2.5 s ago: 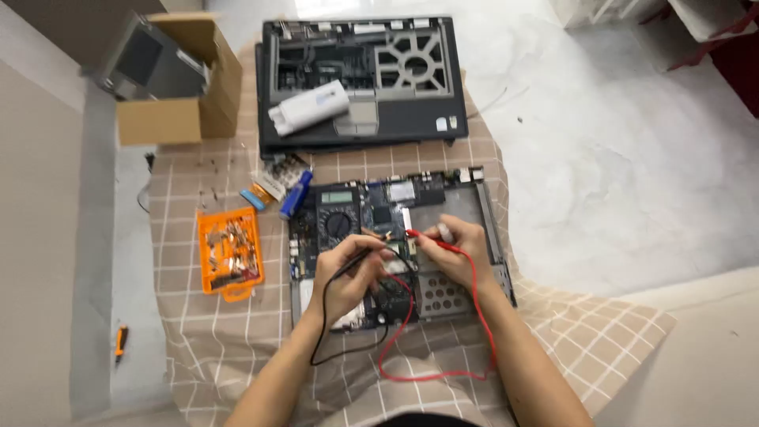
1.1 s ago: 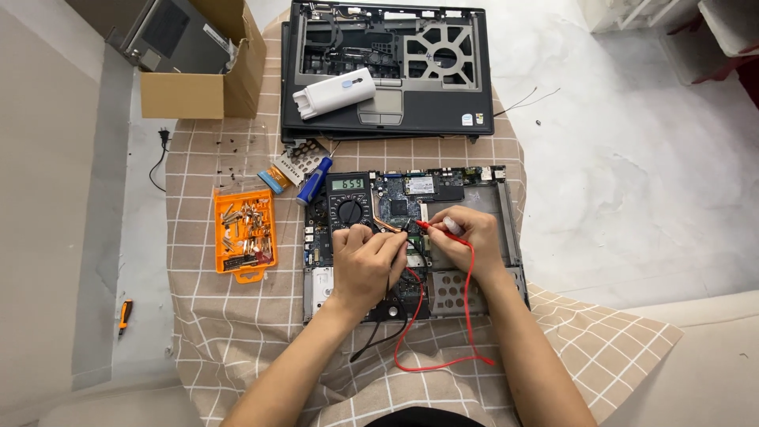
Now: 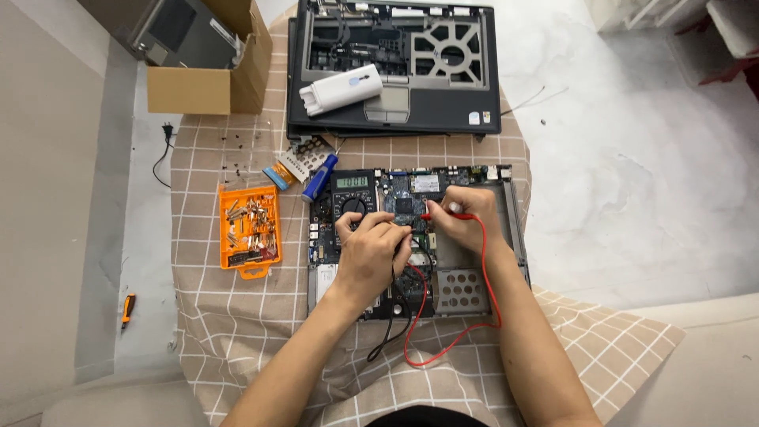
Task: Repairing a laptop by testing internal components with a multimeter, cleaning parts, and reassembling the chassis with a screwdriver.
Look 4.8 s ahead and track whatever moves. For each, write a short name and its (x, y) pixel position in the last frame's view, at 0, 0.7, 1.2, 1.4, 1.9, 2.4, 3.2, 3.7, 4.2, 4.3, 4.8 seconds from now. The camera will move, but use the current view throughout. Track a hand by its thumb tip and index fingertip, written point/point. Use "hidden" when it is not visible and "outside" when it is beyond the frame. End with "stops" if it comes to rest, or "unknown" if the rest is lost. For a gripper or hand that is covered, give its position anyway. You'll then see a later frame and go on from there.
red test probe with lead: (448, 216) (449, 221) (450, 220) (449, 219) (451, 214) (450, 206) stops
black test probe with lead: (398, 246) (399, 246) (401, 246) (403, 246) (406, 247) (406, 244) (414, 221) (408, 205) stops
small white pen-like tool: (455, 208) (465, 212) (468, 212) (466, 210) (468, 206) (465, 203) hidden hidden (468, 203) stops
left hand: (407, 235)/(409, 232) (405, 240)/(415, 235) (407, 238)/(418, 233) (411, 237)/(420, 232) (413, 240)/(422, 236) (411, 241)/(420, 236) (423, 226)/(421, 215) (418, 207)/(418, 195) (422, 210)/(424, 201) stops
right hand: (429, 204)/(448, 216) (436, 223)/(441, 220) (437, 219)/(444, 220) (437, 219)/(446, 218) (434, 217)/(440, 212) (431, 210)/(435, 206) (435, 205)/(444, 193) (438, 199)/(441, 194) (440, 200)/(446, 195) stops

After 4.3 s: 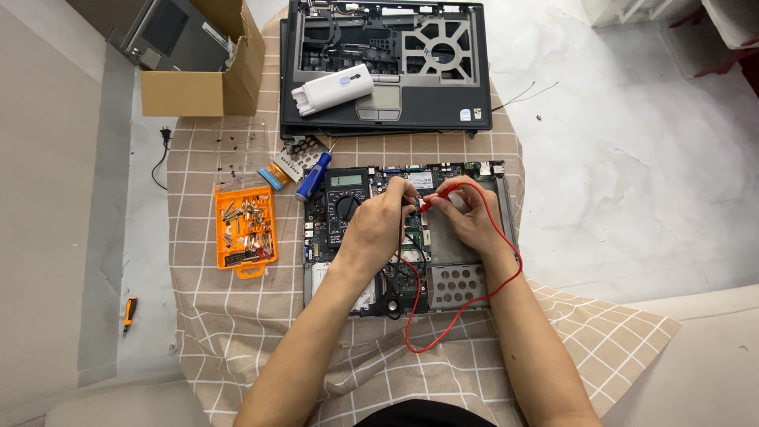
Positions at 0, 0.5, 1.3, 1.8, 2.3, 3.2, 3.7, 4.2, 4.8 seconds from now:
left hand: (413, 207)/(413, 198) (411, 205)/(409, 199) (411, 207)/(410, 203) (413, 209)/(410, 205) (413, 208)/(411, 204) (413, 206)/(412, 202) (418, 216)/(417, 209) (417, 211)/(412, 206) (420, 215)/(414, 218)

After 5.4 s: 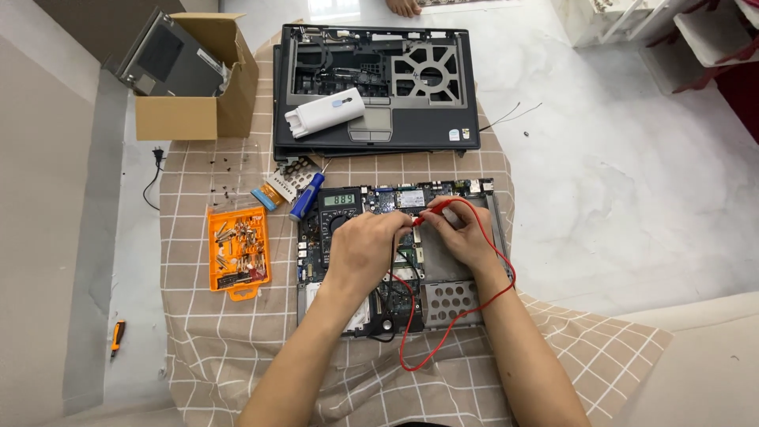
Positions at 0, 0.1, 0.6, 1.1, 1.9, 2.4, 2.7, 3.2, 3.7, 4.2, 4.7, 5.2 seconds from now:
black test probe with lead: (397, 232) (398, 235) (404, 251) (406, 248) stops
left hand: (407, 227)/(406, 229) (405, 229)/(404, 232) (414, 265)/(411, 270) (406, 253)/(404, 266) (413, 266)/(407, 272) (411, 264)/(407, 272) (408, 258)/(413, 250) (418, 269)/(422, 261) (406, 268)/(416, 255) (410, 274)/(417, 261) (410, 269)/(417, 256) (409, 266)/(417, 257)
right hand: (422, 214)/(428, 211) (423, 214)/(428, 212) (425, 215)/(431, 210) (429, 214)/(436, 210) (431, 213)/(440, 214) (432, 212)/(441, 215) (432, 212)/(441, 216) (435, 208)/(445, 211) (430, 210)/(439, 215) stops

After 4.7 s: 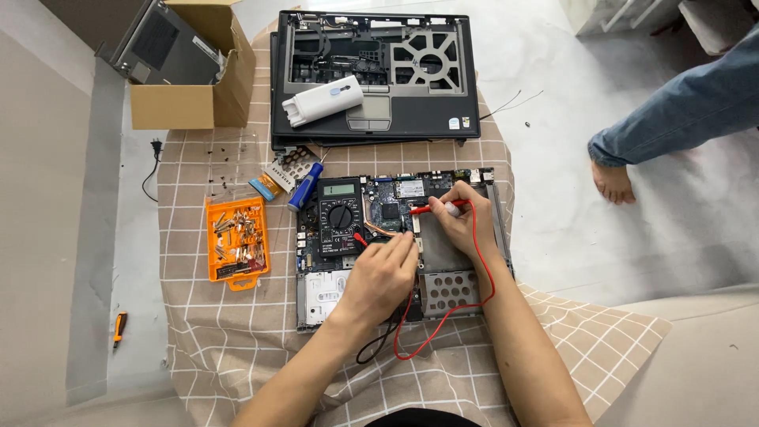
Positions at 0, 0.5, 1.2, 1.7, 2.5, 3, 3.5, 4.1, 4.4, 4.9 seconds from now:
black test probe with lead: (410, 234) (410, 235) (409, 238) (411, 237) (412, 241) (413, 239) (413, 241) (389, 213) (392, 215) (394, 216)
left hand: (410, 258)/(417, 245) (410, 255)/(417, 245) (411, 240)/(415, 236) (415, 244)/(416, 236) (415, 248)/(414, 243) (415, 249)/(414, 244) (414, 245)/(416, 243) (402, 212)/(401, 211) (405, 215)/(405, 216) (408, 216)/(405, 216)
right hand: (428, 200)/(439, 202) (428, 200)/(439, 202) (418, 202)/(430, 197) (414, 205)/(425, 205) (416, 206)/(426, 204) (418, 205)/(426, 204) stops

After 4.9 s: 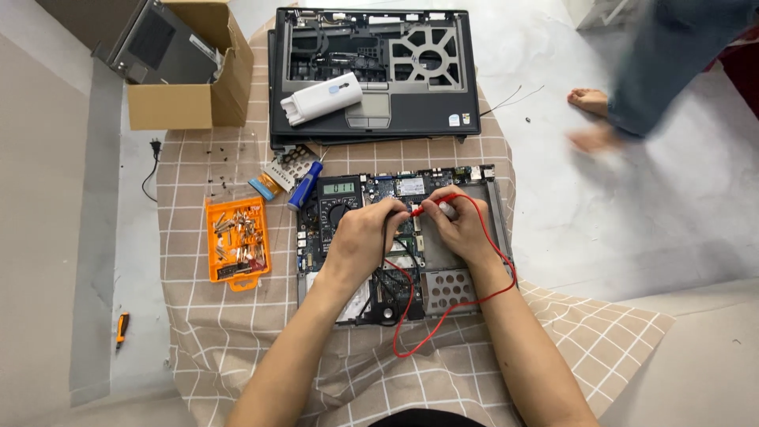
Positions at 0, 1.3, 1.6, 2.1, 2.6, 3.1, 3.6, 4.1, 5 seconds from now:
red test probe with lead: (429, 205) (474, 188) (465, 186) (456, 187) (455, 171) (455, 168) (454, 167) (451, 167) (471, 170)
black test probe with lead: (394, 215) (385, 191) (424, 195) (421, 197) (416, 187) (418, 184) (417, 185) (419, 185) (439, 188)
small white pen-like tool: (447, 209) (495, 202) (485, 205) (479, 203) (480, 170) (477, 168) (474, 167) (472, 167) (494, 173)
left hand: (408, 214)/(405, 215) (403, 190)/(407, 186) (427, 197)/(430, 187) (424, 199)/(426, 188) (425, 185)/(424, 184) (423, 184)/(424, 184) (422, 184)/(423, 184) (422, 185)/(421, 185) (442, 188)/(441, 186)
right hand: (422, 201)/(427, 203) (468, 192)/(475, 185) (466, 191)/(462, 182) (461, 191)/(457, 183) (456, 164)/(458, 166) (459, 162)/(460, 162) (456, 162)/(457, 161) (454, 161)/(454, 161) (474, 166)/(474, 168)

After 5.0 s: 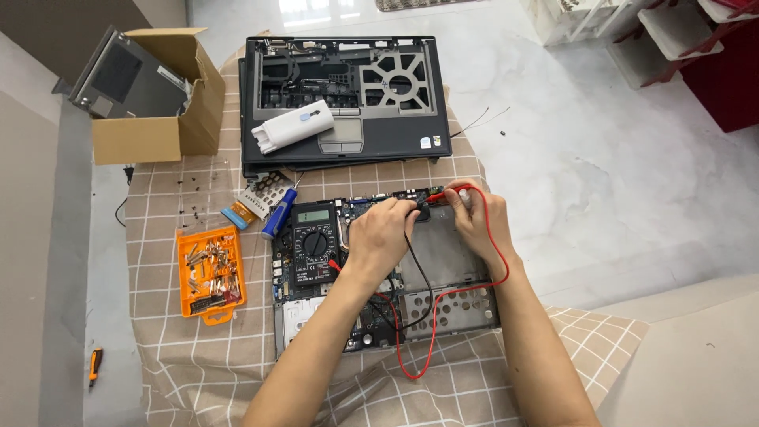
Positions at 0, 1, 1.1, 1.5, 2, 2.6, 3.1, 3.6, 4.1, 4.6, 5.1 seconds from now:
black digital multimeter: (314, 243) (314, 243) (314, 243) (314, 243) (314, 243) (314, 243) (314, 243) (314, 243) (314, 243) (303, 244) (309, 228)
red test probe with lead: (441, 195) (436, 196) (437, 197) (436, 199) (430, 198) (357, 217) (359, 227) (226, 234) (192, 270) (244, 254) (288, 240)
black test probe with lead: (412, 212) (409, 213) (409, 213) (410, 214) (339, 188) (331, 233) (316, 246) (208, 236) (202, 231) (277, 237) (272, 209)
small white pen-like tool: (464, 197) (455, 198) (456, 198) (455, 202) (440, 224) (365, 282) (367, 294) (366, 312) (365, 331) (354, 340) (424, 271)
left hand: (415, 213)/(414, 211) (411, 214)/(410, 210) (411, 213)/(409, 211) (412, 215)/(409, 212) (349, 192)/(354, 187) (320, 261)/(332, 222) (345, 271)/(318, 234) (235, 289)/(202, 224) (228, 263)/(196, 227) (365, 264)/(297, 221) (323, 257)/(275, 202)
right hand: (444, 190)/(444, 192) (439, 193)/(439, 194) (439, 192)/(438, 194) (441, 197)/(439, 199) (426, 216)/(417, 198) (370, 266)/(342, 233) (369, 278)/(350, 245) outside/(284, 371) (356, 327)/(352, 324) (340, 343)/(337, 330) (424, 292)/(399, 271)

